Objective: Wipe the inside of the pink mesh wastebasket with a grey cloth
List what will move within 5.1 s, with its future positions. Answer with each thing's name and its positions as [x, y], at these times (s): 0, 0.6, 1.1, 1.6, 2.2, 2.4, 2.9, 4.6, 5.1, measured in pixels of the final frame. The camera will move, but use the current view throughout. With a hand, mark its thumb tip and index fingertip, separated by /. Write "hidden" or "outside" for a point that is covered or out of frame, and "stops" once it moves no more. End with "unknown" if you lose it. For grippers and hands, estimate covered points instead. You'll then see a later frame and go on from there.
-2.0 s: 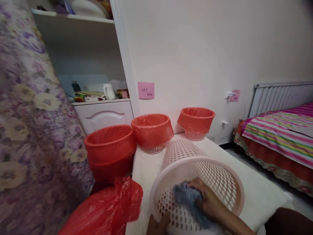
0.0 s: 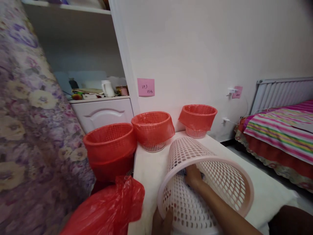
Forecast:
pink mesh wastebasket: [203, 183] [203, 182] [209, 184] [200, 185] [208, 181] [206, 182] [197, 183] [216, 188] [210, 186]
grey cloth: [188, 173] [190, 175] [193, 174] [195, 173] [198, 171] [193, 173] [195, 226] [202, 177] [192, 178]
left hand: [169, 205]/[166, 199] [172, 208]/[169, 203] [175, 207]/[173, 198] [165, 203]/[162, 199] [179, 207]/[175, 199] [176, 203]/[170, 194] [166, 202]/[164, 198] [181, 210]/[178, 204] [178, 206]/[173, 197]
right hand: [189, 175]/[183, 165] [198, 182]/[189, 169] [190, 174]/[187, 164] unknown

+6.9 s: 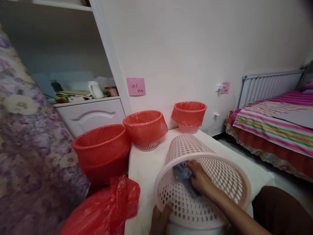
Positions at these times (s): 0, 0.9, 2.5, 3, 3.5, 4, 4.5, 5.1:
pink mesh wastebasket: [199, 178] hidden [204, 179] [206, 180] [201, 182] [209, 181] [204, 181] [212, 181]
grey cloth: [185, 176] [187, 217] [189, 173] [190, 173] [190, 222] [194, 171] [187, 202] [194, 172]
right hand: [194, 179]/[184, 170] [201, 227]/[186, 210] [192, 172]/[185, 163] [187, 172]/[184, 163] [204, 225]/[189, 212] [187, 169]/[187, 162] [195, 212]/[184, 193] [188, 163]/[186, 159]

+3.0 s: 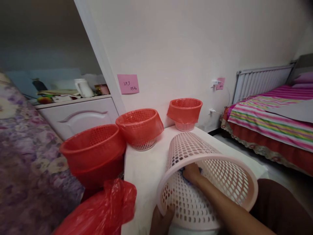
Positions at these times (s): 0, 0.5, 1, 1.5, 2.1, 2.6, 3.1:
grey cloth: [187, 172] [188, 222] [191, 169] [184, 201] [191, 170] [182, 181] [189, 179]
left hand: [172, 202]/[168, 191] [167, 201]/[164, 191] [174, 202]/[171, 194] [170, 204]/[167, 194] [177, 206]/[174, 196] [172, 203]/[168, 192] [172, 202]/[171, 194]
right hand: [183, 170]/[181, 161] [202, 224]/[186, 212] [184, 167]/[184, 160] [193, 211]/[181, 192] [184, 162]/[182, 158] [191, 186]/[182, 174] [196, 181]/[185, 169]

